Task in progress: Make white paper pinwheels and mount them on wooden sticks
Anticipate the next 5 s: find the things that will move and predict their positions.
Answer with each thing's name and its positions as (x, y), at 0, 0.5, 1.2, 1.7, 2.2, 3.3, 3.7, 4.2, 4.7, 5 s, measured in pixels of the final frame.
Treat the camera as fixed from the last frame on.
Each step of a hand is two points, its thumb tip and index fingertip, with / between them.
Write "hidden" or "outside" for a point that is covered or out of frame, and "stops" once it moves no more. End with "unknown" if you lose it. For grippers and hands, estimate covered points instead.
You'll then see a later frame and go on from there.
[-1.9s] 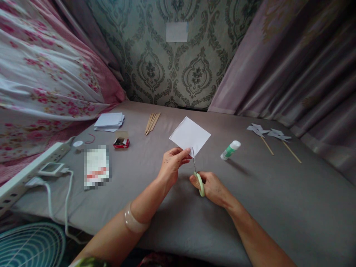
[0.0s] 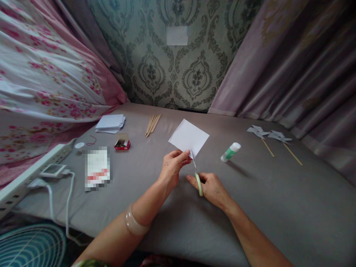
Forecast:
white paper square: (189, 139) (192, 139) (193, 140) (193, 141) (194, 142) (203, 150) (208, 146) (194, 139) (189, 137) (190, 138)
light green-handled scissors: (196, 174) (197, 172) (198, 172) (198, 171) (198, 173) (226, 161) (229, 163) (211, 165) (199, 176) (198, 176)
left hand: (192, 151)/(189, 157) (195, 152)/(191, 159) (196, 153)/(192, 159) (196, 153)/(192, 159) (195, 154)/(192, 159) (193, 152)/(191, 155) (204, 160)/(202, 160) (194, 153)/(191, 159) (191, 150)/(187, 155) (192, 150)/(188, 155)
right hand: (187, 177)/(197, 189) (187, 177)/(196, 187) (188, 175)/(197, 186) (189, 175)/(197, 186) (188, 176)/(196, 187) (211, 162)/(216, 169) (213, 160)/(213, 167) (201, 164)/(205, 176) (189, 181)/(197, 190) (188, 182)/(199, 190)

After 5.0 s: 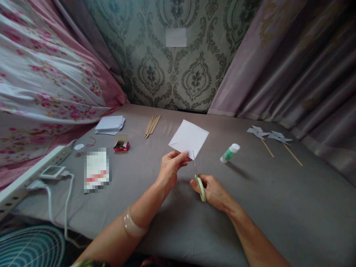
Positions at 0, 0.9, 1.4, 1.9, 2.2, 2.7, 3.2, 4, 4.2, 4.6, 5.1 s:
white paper square: (189, 139) (188, 139) (188, 139) (193, 141) (194, 142) (192, 143) (193, 143) (201, 156) (203, 157) (200, 157) (205, 151)
light green-handled scissors: (197, 177) (197, 175) (197, 175) (200, 173) (200, 173) (199, 172) (199, 172) (233, 161) (231, 163) (225, 164) (229, 162)
left hand: (190, 152)/(187, 156) (190, 152)/(187, 156) (190, 152)/(186, 156) (194, 154)/(190, 159) (195, 155)/(192, 160) (194, 155)/(191, 160) (195, 155)/(191, 160) (189, 156)/(188, 155) (190, 155)/(189, 153) (189, 151)/(186, 149) (197, 157)/(194, 155)
right hand: (187, 183)/(198, 191) (187, 180)/(197, 191) (188, 179)/(198, 190) (189, 177)/(198, 188) (190, 176)/(198, 188) (190, 175)/(200, 188) (190, 176)/(199, 188) (217, 161)/(218, 170) (214, 163)/(222, 174) (209, 166)/(218, 174) (214, 162)/(214, 166)

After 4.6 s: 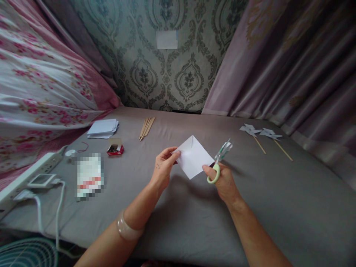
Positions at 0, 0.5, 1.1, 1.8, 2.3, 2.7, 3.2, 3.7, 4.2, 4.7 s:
white paper square: (194, 157) (198, 152) (199, 150) (181, 139) (183, 141) (182, 141) (181, 140) (181, 139) (187, 140) (187, 142)
light green-handled scissors: (217, 163) (221, 161) (222, 160) (192, 177) (192, 177) (192, 176) (192, 175) (192, 174) (194, 173) (195, 173)
left hand: (182, 152)/(180, 149) (191, 157)/(188, 155) (197, 164)/(193, 167) (185, 152)/(180, 157) (187, 154)/(182, 158) (186, 154)/(182, 158) (186, 153)/(182, 158) (186, 153)/(182, 157) (189, 156)/(187, 161) (191, 157)/(189, 162)
right hand: (203, 166)/(212, 173) (207, 162)/(208, 165) (208, 160)/(212, 167) (183, 183)/(193, 191) (182, 183)/(192, 191) (182, 183)/(193, 192) (182, 180)/(193, 191) (184, 178)/(194, 190) (184, 177)/(194, 188) (186, 177)/(195, 187)

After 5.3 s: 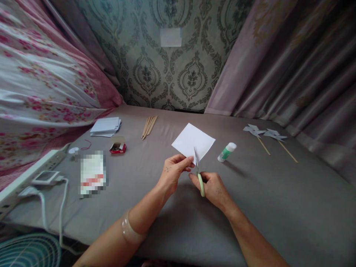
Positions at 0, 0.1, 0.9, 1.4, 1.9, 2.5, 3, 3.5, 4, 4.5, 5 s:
white paper square: (193, 143) (193, 143) (190, 142) (193, 144) (191, 143) (190, 142) (184, 143) (195, 157) (200, 155) (203, 149) (203, 149)
light green-handled scissors: (199, 173) (199, 173) (198, 173) (198, 176) (198, 175) (198, 174) (208, 177) (226, 161) (224, 162) (226, 162) (226, 163)
left hand: (195, 158)/(192, 163) (195, 158)/(192, 163) (190, 154)/(188, 155) (190, 154)/(188, 156) (190, 153)/(186, 159) (190, 154)/(186, 160) (181, 152)/(181, 150) (186, 160)/(187, 159) (188, 154)/(189, 153) (203, 164)/(200, 159) (202, 164)/(199, 163)
right hand: (189, 177)/(198, 187) (189, 177)/(199, 187) (190, 177)/(199, 188) (188, 178)/(196, 190) (187, 177)/(197, 189) (188, 177)/(199, 189) (196, 183)/(202, 185) (212, 162)/(214, 169) (209, 164)/(213, 170) (211, 161)/(213, 168) (212, 160)/(212, 167)

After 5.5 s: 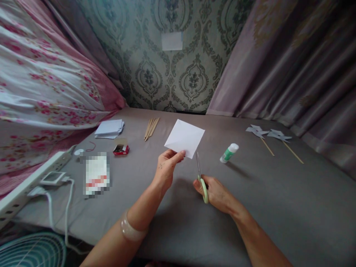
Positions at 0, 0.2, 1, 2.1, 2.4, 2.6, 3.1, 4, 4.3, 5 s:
white paper square: (185, 138) (186, 139) (188, 139) (187, 138) (188, 138) (192, 141) (194, 143) (195, 145) stops
left hand: (186, 152)/(184, 154) (187, 152)/(184, 155) (190, 153)/(187, 154) (189, 152)/(187, 154) (189, 152)/(187, 154) (193, 155)/(190, 158) (195, 157)/(192, 159) stops

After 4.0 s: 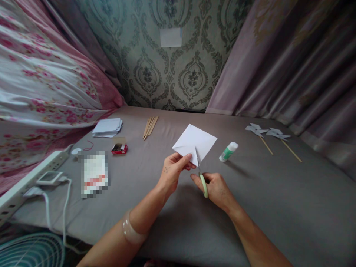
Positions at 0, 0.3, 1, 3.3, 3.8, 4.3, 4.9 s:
white paper square: (195, 144) (194, 144) (195, 145) (188, 158) stops
light green-handled scissors: (201, 174) (201, 173) (201, 173) (270, 186) (278, 189) stops
green and white glue stick: (229, 152) (229, 152) (229, 152) (229, 152) (229, 152) (227, 150) (200, 152)
left hand: (193, 155)/(192, 159) (194, 155)/(192, 158) (193, 156)/(191, 160) (159, 158)/(161, 157) (180, 157)/(181, 157) (180, 162)/(183, 161) (178, 163)/(180, 166)
right hand: (191, 176)/(202, 189) (191, 176)/(203, 189) (190, 176)/(202, 190) (263, 187)/(284, 203) (242, 159)/(245, 155) (219, 154)/(222, 152) (205, 153)/(201, 149)

